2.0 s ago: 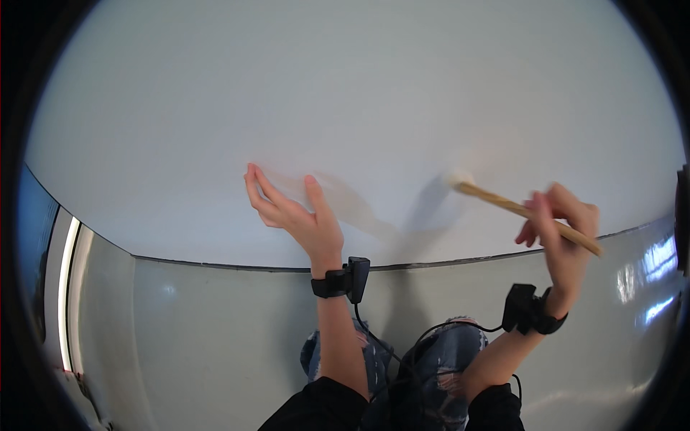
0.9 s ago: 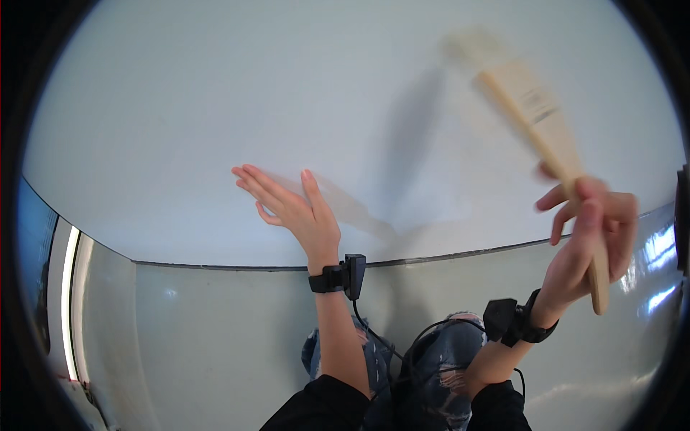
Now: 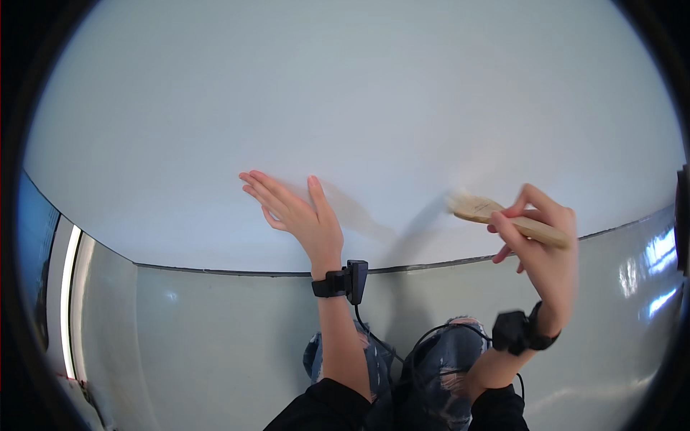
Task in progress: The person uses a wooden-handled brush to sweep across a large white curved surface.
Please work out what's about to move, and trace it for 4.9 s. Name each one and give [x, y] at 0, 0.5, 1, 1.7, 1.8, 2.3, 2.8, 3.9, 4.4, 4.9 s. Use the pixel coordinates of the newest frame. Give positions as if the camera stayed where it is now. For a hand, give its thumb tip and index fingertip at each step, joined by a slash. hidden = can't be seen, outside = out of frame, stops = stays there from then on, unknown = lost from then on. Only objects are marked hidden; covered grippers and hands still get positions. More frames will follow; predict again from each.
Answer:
wooden-handled flat brush: [503, 219] [510, 157] [474, 208] [566, 188] [532, 182] [494, 222] [581, 182] [509, 230] [533, 208] [551, 224]
right hand: [499, 214]/[514, 225] [501, 185]/[520, 181] [474, 222]/[494, 227] [548, 220]/[556, 215] [523, 203]/[540, 205] [495, 218]/[509, 226] [584, 208]/[585, 202] [508, 230]/[513, 236] [535, 222]/[541, 223] [557, 210]/[553, 221]

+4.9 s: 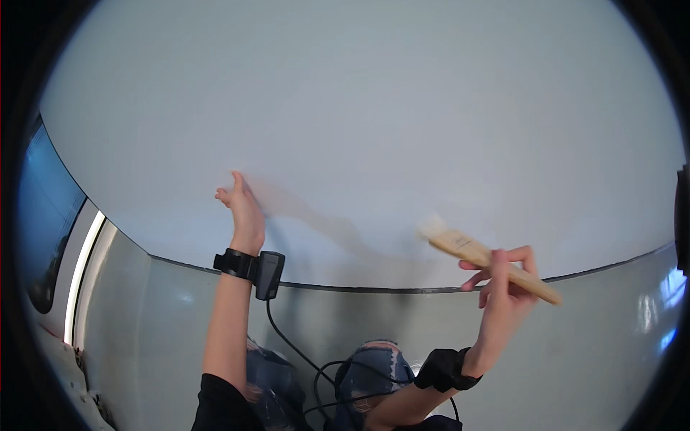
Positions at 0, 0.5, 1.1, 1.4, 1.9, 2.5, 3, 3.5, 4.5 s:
wooden-handled flat brush: [484, 260] [421, 227] [421, 242] [395, 186] [372, 233] [385, 180] [374, 239] [440, 217] [473, 240]
left hand: [231, 168]/[220, 187] [242, 200]/[226, 188] [247, 192]/[220, 185] [246, 189]/[215, 185] [246, 190]/[215, 187] [255, 189]/[220, 186] stops
right hand: [491, 244]/[489, 257] [419, 227]/[433, 239] [425, 229]/[435, 245] [378, 203]/[397, 210] [365, 237]/[383, 245] [370, 240]/[394, 224] [377, 239]/[385, 252] [447, 238]/[440, 238] [509, 269]/[496, 260]

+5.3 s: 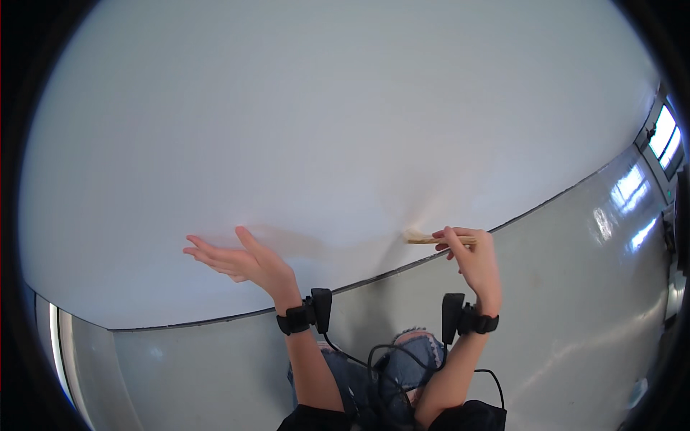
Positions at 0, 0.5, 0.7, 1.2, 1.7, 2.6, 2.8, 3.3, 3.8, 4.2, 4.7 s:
wooden-handled flat brush: [439, 240] [463, 184] [444, 221] [430, 216] [379, 253] [350, 249] [344, 265] [403, 201] [378, 254] [479, 188] [455, 235]
right hand: [450, 222]/[437, 232] [478, 220]/[470, 194] [468, 229]/[455, 216] [453, 245]/[438, 227] [377, 247]/[382, 248] [359, 269]/[359, 244] [346, 273]/[347, 260] [423, 244]/[419, 207] [381, 252]/[383, 251] [499, 217]/[492, 188] [460, 236]/[454, 235]

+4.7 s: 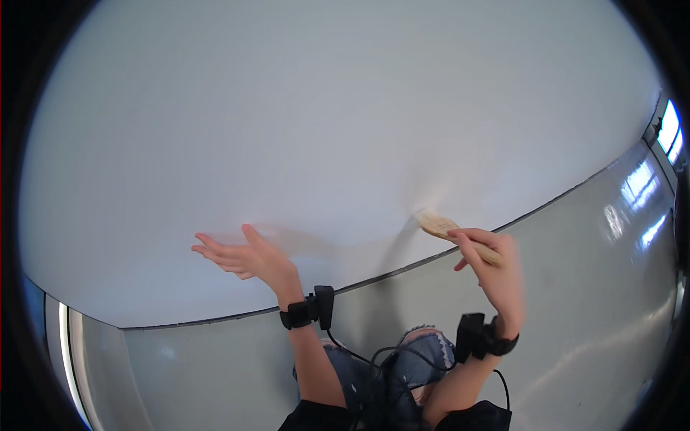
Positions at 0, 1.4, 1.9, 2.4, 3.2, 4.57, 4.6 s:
wooden-handled flat brush: [455, 234] [517, 182] [527, 208] [466, 196] [433, 154] [378, 252] [386, 249]
left hand: [243, 221]/[198, 232] [233, 222]/[193, 234] [240, 220]/[197, 233] [248, 216]/[203, 229] [257, 215]/[211, 229] unknown
right hand: [460, 235]/[455, 234] [526, 204]/[520, 188] [540, 222]/[524, 220] [485, 212]/[468, 201] [445, 199]/[435, 163] [381, 257]/[382, 247] [390, 259]/[388, 247]

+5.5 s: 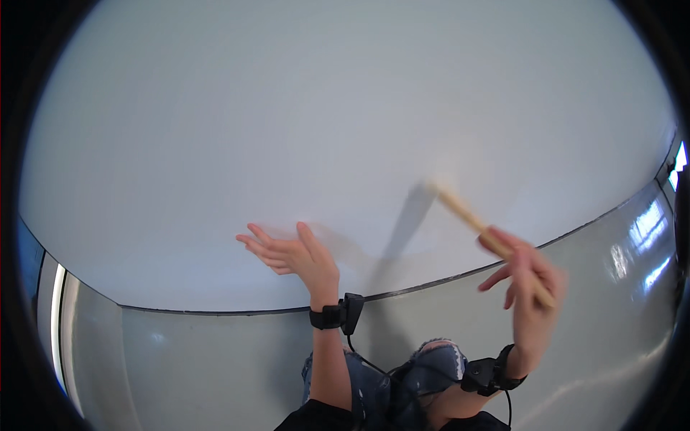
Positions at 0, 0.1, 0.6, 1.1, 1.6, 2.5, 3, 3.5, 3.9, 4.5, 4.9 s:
wooden-handled flat brush: [487, 235] [532, 169] [451, 247] [521, 177] [482, 240] [495, 238] [548, 175] [487, 213] [512, 168] [524, 83] [485, 145]
right hand: [497, 245]/[483, 233] [538, 212]/[532, 181] [455, 248]/[449, 253] [529, 217]/[530, 184] [491, 249]/[482, 239] [500, 247]/[495, 237] [550, 206]/[548, 182] [495, 215]/[487, 212] [527, 170]/[511, 165] [532, 104]/[526, 83] [494, 154]/[483, 145]

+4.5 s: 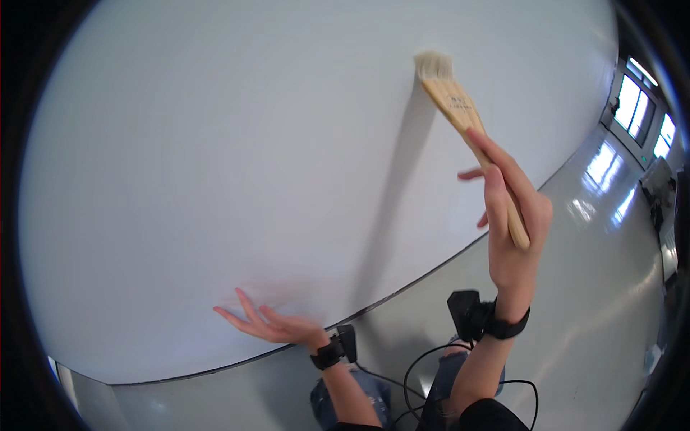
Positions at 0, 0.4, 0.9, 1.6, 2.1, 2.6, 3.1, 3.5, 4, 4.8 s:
wooden-handled flat brush: [473, 134] [425, 227] [395, 132] [327, 250] [352, 253] [348, 252] [345, 275] [333, 274] [332, 287] [367, 218]
left hand: [258, 306]/[234, 287] [243, 314]/[219, 297] [242, 311]/[225, 288] [254, 269]/[227, 265] [262, 278]/[243, 269] [259, 286]/[239, 278] [259, 284]/[239, 273] [261, 283]/[240, 272] [260, 284]/[241, 273] [263, 265]/[234, 259]
right hand: [485, 165]/[475, 132] [437, 237]/[422, 226] [402, 180]/[391, 139] [332, 264]/[325, 250] [360, 256]/[354, 246] [359, 267]/[349, 253] [349, 282]/[345, 272] [340, 284]/[334, 271] [336, 300]/[329, 289] [397, 236]/[375, 222]

